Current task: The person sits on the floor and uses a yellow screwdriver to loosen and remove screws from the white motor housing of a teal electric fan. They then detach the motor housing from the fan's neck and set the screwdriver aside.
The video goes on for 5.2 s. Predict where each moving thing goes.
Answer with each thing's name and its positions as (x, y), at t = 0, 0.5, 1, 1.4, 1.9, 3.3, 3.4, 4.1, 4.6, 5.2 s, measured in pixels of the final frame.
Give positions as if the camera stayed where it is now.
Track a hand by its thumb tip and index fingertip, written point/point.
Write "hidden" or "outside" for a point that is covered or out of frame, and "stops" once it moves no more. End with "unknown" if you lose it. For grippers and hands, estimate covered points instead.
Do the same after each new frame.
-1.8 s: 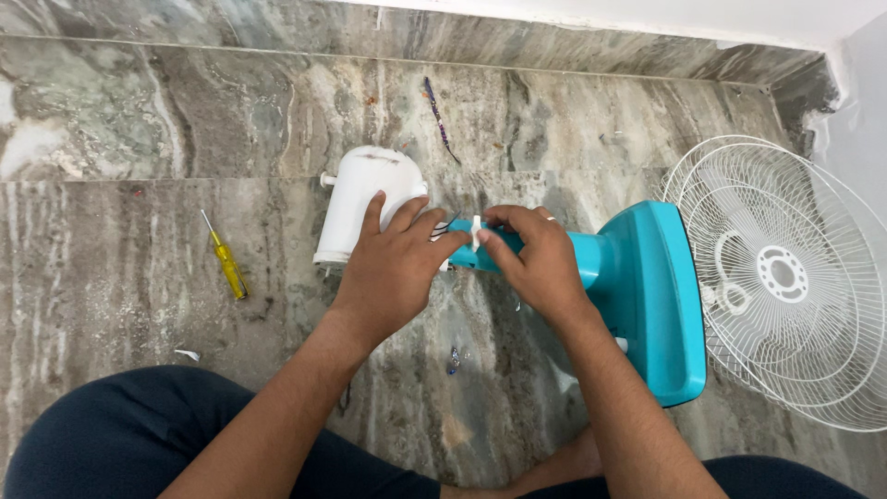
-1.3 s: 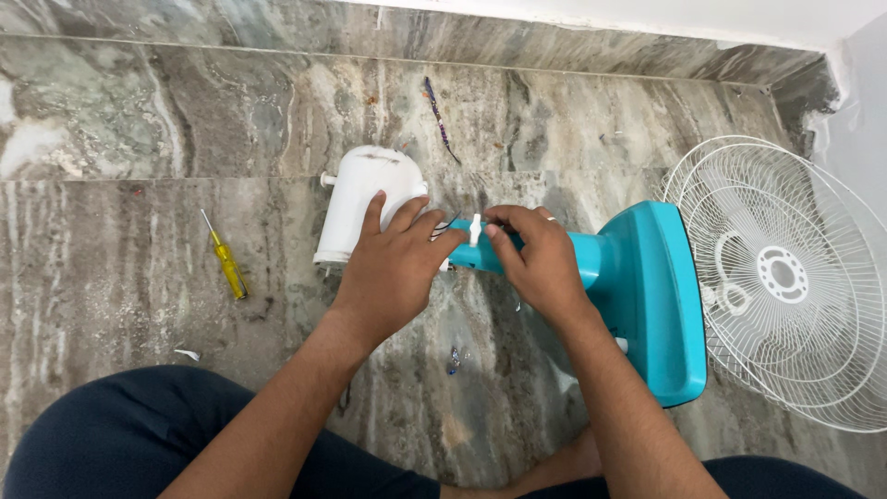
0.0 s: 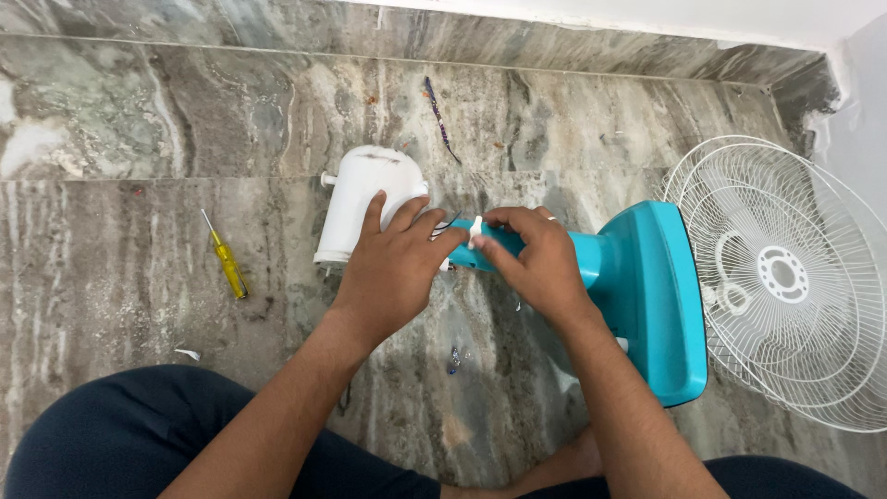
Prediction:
left hand: (436, 255)/(461, 230) (434, 258)/(461, 221) (433, 258)/(462, 227) (432, 254)/(460, 214) (430, 255)/(454, 215) (433, 257)/(462, 227) (431, 257)/(463, 221) (432, 254)/(463, 231) (435, 258)/(461, 221) (429, 254)/(461, 211)

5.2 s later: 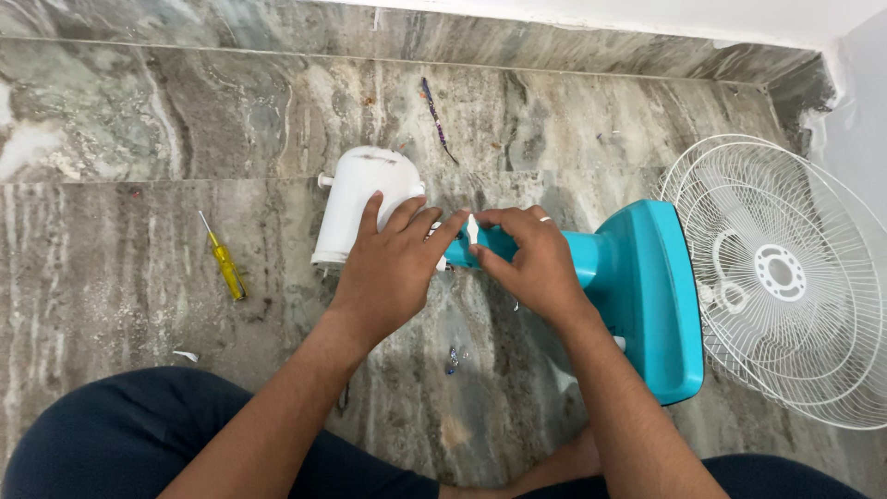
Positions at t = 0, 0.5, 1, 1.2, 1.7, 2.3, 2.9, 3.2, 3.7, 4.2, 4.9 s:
left hand: (428, 254)/(459, 212) (433, 254)/(457, 229) (430, 256)/(455, 220) (434, 257)/(457, 220) (445, 263)/(461, 227) (457, 251)/(457, 234) (441, 248)/(461, 227) (444, 250)/(458, 232) (446, 255)/(459, 237) (442, 255)/(459, 225) (444, 261)/(460, 212)
right hand: (474, 253)/(481, 219) (484, 238)/(490, 220) (483, 243)/(485, 225) (485, 239)/(482, 225) (492, 234)/(487, 221) (487, 234)/(483, 221) (467, 252)/(492, 211) (461, 254)/(498, 227) (467, 253)/(486, 218) (489, 239)/(500, 199) (481, 251)/(490, 195)

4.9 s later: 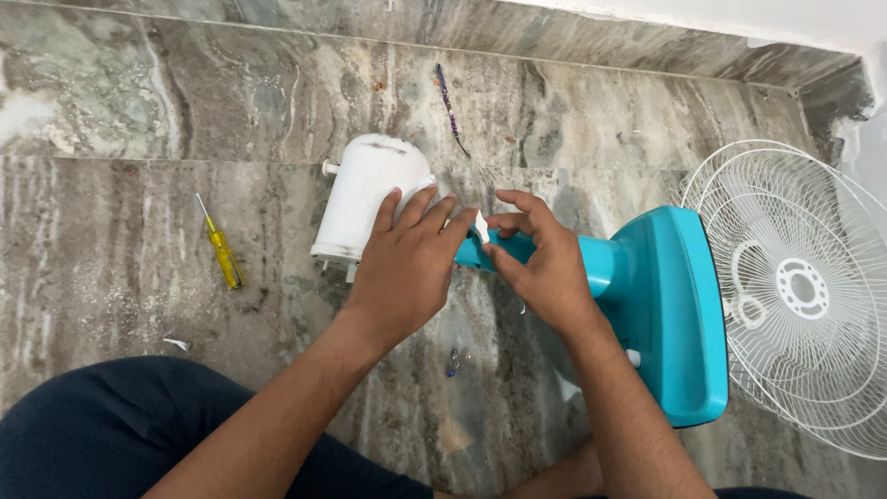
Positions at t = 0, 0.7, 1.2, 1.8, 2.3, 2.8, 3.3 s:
white wing bolt: (481, 227) (483, 226) (496, 217) (569, 203) (776, 298) (804, 300) (484, 221)
left hand: (448, 259)/(468, 209) (448, 255)/(471, 229) (452, 258)/(470, 208) (562, 219)/(575, 181) (789, 295)/(797, 282) (811, 302)/(813, 278) (469, 233)/(469, 204)
right hand: (486, 250)/(499, 193) (484, 251)/(501, 189) (500, 228)/(501, 200) (572, 216)/(571, 192) (775, 310)/(773, 294) (820, 303)/(822, 289) (519, 221)/(512, 205)

